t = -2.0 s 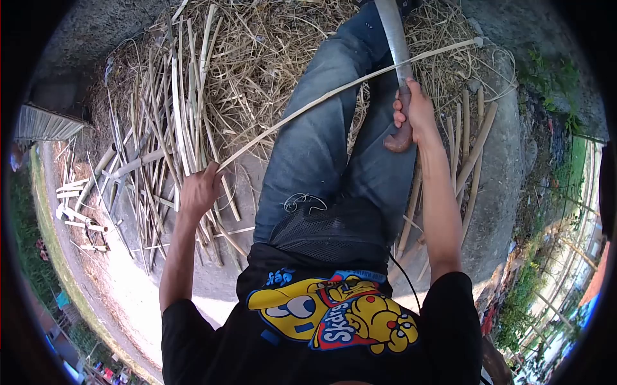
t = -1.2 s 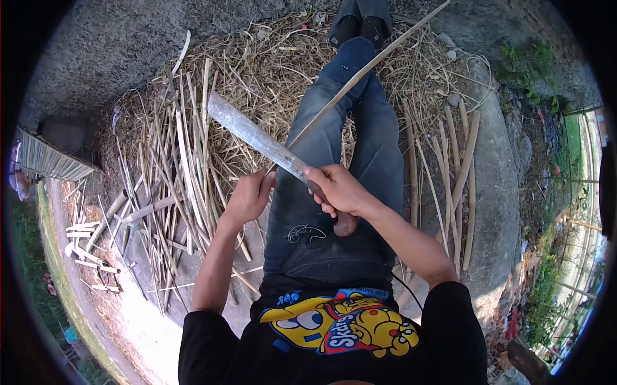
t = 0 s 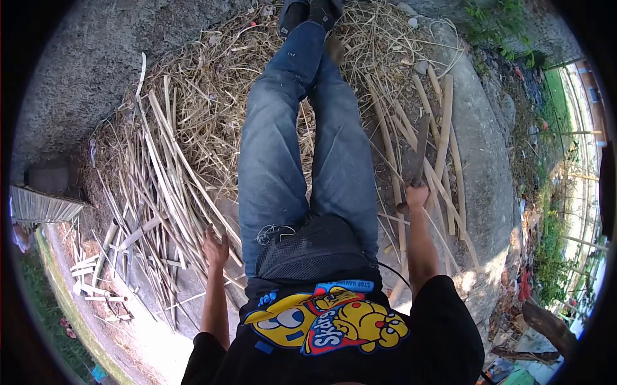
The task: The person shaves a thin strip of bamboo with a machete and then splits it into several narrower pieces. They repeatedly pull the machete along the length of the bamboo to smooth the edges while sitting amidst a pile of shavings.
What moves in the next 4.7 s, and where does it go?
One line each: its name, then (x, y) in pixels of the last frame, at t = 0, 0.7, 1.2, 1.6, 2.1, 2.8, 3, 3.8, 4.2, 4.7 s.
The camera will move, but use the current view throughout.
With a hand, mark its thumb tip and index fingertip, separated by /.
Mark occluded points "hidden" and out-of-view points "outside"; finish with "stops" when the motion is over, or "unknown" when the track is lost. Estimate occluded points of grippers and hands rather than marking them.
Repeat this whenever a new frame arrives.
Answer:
machete with wooden handle: (419, 162) (281, 59) (233, 158) (247, 131) (278, 73) (259, 100) (254, 100) (244, 64) (249, 46) (216, 106)
thin bamboo strip: (434, 178) (341, 130) (253, 87) (261, 100) (271, 100) (271, 95) (270, 90) (264, 65) (263, 58) (278, 56)
left hand: (224, 233)/(209, 221) (235, 128)/(227, 109) (234, 174)/(237, 177) (239, 185)/(243, 186) (228, 213)/(228, 207) (231, 183)/(239, 203) (237, 183)/(241, 205) (221, 170)/(220, 193) (213, 170)/(213, 191) (212, 175)/(214, 192)
right hand: (407, 180)/(411, 182) (354, 125)/(363, 112) (279, 169)/(288, 155) (285, 149)/(305, 133) (305, 90)/(327, 90) (287, 116)/(309, 117) (282, 121)/(304, 121) (286, 86)/(313, 83) (291, 75)/(321, 72) (276, 106)/(307, 88)

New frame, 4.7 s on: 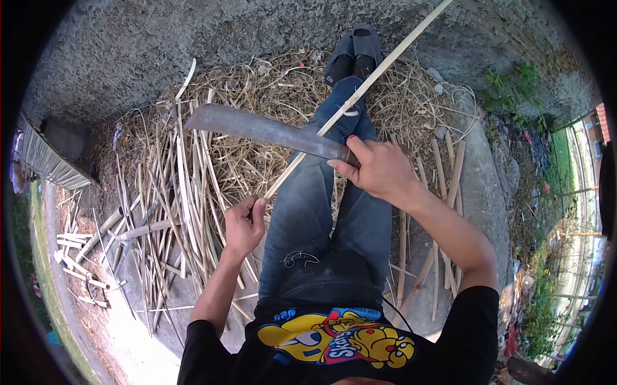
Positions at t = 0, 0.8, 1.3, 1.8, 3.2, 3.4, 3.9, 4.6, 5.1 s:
machete with wooden handle: (287, 137) (308, 84) (281, 121) (298, 129) (313, 128) (314, 130) (376, 80) (306, 141) (265, 114)
thin bamboo strip: (342, 109) (308, 100) (324, 103) (330, 110) (326, 143) (319, 143) (274, 111) (165, 138) (203, 140)
left hand: (263, 195)/(258, 211) (246, 199)/(245, 223) (252, 203)/(249, 221) (238, 211)/(236, 225) (277, 203)/(273, 212) (261, 210)/(258, 213) (232, 190)/(229, 199) (173, 208)/(176, 212) (200, 207)/(199, 207)
right hand: (340, 152)/(363, 143) (344, 112)/(369, 110) (328, 145)/(352, 134) (341, 149)/(361, 137) (339, 154)/(357, 155) (346, 153)/(365, 148) (390, 110)/(398, 128) (321, 184)/(334, 181) (269, 156)/(296, 166)

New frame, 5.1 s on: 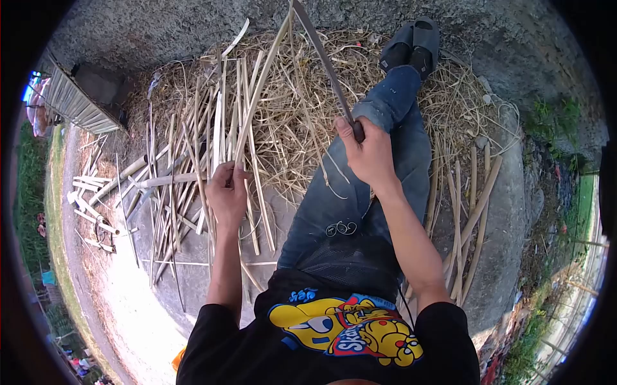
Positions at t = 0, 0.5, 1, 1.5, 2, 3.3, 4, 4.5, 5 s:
machete with wooden handle: (333, 79) (369, 113) (416, 76) (458, 75) (457, 94) (371, 118) (338, 144) (332, 142) (353, 117)
thin bamboo strip: (256, 94) (334, 154) (334, 135) (341, 137) (168, 58) (376, 130) (364, 128) (363, 131) (367, 125)
left hand: (239, 162)/(238, 162) (312, 178)/(305, 178) (285, 178)/(280, 177) (256, 192)/(253, 195) (205, 56)/(206, 59) (307, 190)/(304, 206) (300, 199)/(294, 215) (297, 204)/(290, 218) (292, 203)/(285, 214)
right hand: (330, 122)/(353, 139) (393, 149)/(409, 153) (426, 105)/(434, 121) (462, 99)/(464, 119) (424, 126)/(430, 135) (382, 153)/(387, 167) (365, 164)/(382, 161) (365, 154)/(382, 150) (383, 140)/(399, 144)

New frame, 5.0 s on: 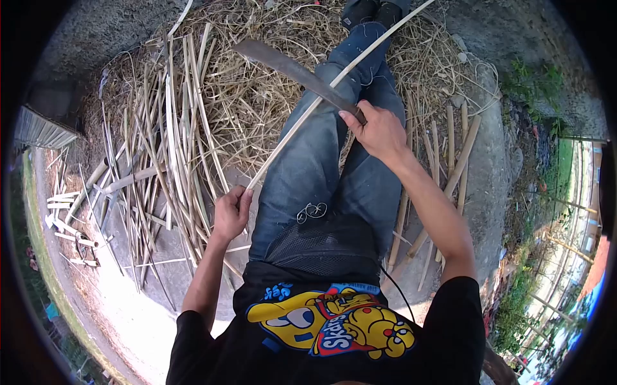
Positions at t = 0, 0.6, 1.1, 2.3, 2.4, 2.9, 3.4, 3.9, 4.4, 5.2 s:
machete with wooden handle: (310, 82) (365, 47) (300, 86) (332, 88) (331, 84) (320, 74) (385, 43) (412, 35) (417, 40) (365, 60)
thin bamboo strip: (328, 90) (326, 105) (329, 98) (332, 97) (330, 97) (330, 88) (329, 101) (333, 102) (322, 109) (324, 87)
left hand: (251, 189)/(246, 202) (245, 208)/(241, 219) (248, 204)/(244, 216) (242, 205)/(239, 219) (241, 204)/(238, 219) (248, 178)/(251, 192) (252, 184)/(246, 209) (248, 186)/(238, 200) (237, 188)/(230, 201) (238, 180)/(229, 194)
right hand: (348, 106)/(368, 108) (380, 78)/(393, 88) (338, 115)/(357, 109) (369, 115)/(386, 110) (371, 109)/(387, 103) (350, 99)/(370, 97) (396, 70)/(406, 86) (411, 67)/(417, 81) (423, 67)/(429, 78) (380, 95)/(387, 106)

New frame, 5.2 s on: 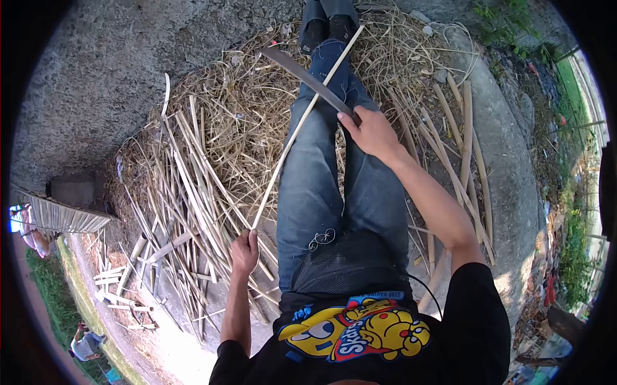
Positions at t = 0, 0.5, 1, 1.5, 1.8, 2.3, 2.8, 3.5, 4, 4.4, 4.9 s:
machete with wooden handle: (316, 87) (404, 44) (342, 84) (282, 165) (315, 93) (395, 52) (309, 115) (408, 76) (386, 85) (363, 98) (324, 115)
thin bamboo strip: (301, 122) (280, 147) (299, 132) (298, 158) (295, 168) (290, 170) (296, 163) (300, 151) (303, 156) (300, 151) (319, 143)
left hand: (253, 227)/(250, 241) (242, 255)/(242, 266) (254, 220)/(253, 223) (266, 220)/(262, 218) (261, 229)/(258, 227) (242, 258)/(240, 257) (247, 234)/(246, 233) (241, 243)/(241, 243) (245, 233)/(247, 239) (243, 227)/(243, 229) (258, 209)/(256, 209)
right hand: (341, 113)/(356, 119) (407, 55)/(416, 73) (368, 126)/(379, 133) (321, 169)/(337, 151) (343, 112)/(364, 115) (401, 72)/(412, 82) (337, 139)/(356, 140) (413, 93)/(409, 107) (393, 98)/(392, 114) (376, 117)/(379, 133) (348, 135)/(353, 152)

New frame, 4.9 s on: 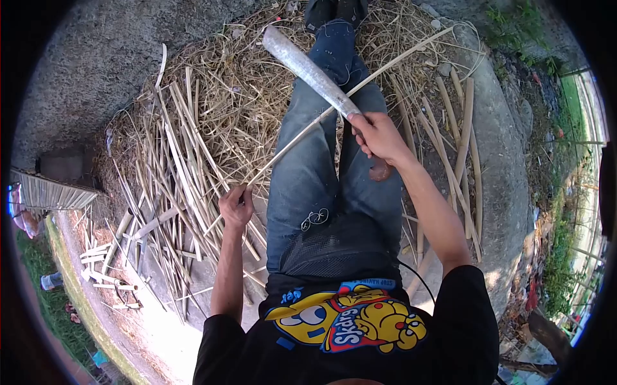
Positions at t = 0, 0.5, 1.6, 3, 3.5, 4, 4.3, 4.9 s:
machete with wooden handle: (328, 90) (347, 97) (297, 110) (399, 43) (363, 47) (319, 78) (372, 38) (283, 114)
thin bamboo strip: (318, 120) (314, 120) (347, 111) (333, 91) (325, 85) (315, 87) (325, 81) (321, 92)
left hand: (249, 184)/(248, 184) (245, 189)/(243, 194) (264, 170)/(262, 169) (241, 201)/(245, 216) (253, 199)/(259, 218) (253, 194)/(260, 212) (252, 198)/(258, 218) (263, 193)/(270, 212)
right hand: (351, 113)/(354, 131) (359, 115)/(361, 134) (326, 140)/(332, 160) (401, 67)/(396, 92) (368, 76)/(368, 99) (346, 113)/(354, 138) (375, 66)/(373, 93) (328, 143)/(342, 166)

